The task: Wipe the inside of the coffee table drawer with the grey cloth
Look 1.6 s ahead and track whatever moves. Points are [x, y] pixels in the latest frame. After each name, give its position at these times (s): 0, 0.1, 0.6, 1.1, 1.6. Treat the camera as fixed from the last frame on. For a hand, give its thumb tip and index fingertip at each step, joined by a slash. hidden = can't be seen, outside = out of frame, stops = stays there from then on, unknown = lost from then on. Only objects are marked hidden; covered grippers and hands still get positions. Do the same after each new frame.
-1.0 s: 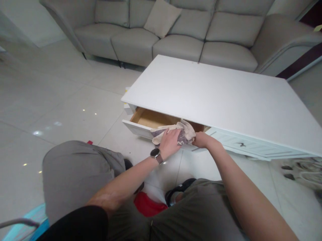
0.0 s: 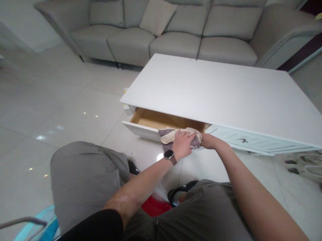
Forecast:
grey and beige cloth: [180, 137] [177, 136] [129, 125] [138, 124] [186, 136]
left hand: [189, 146]/[196, 134] [184, 145]/[191, 133] [138, 125]/[137, 121] [148, 127]/[148, 122] [195, 143]/[201, 133]

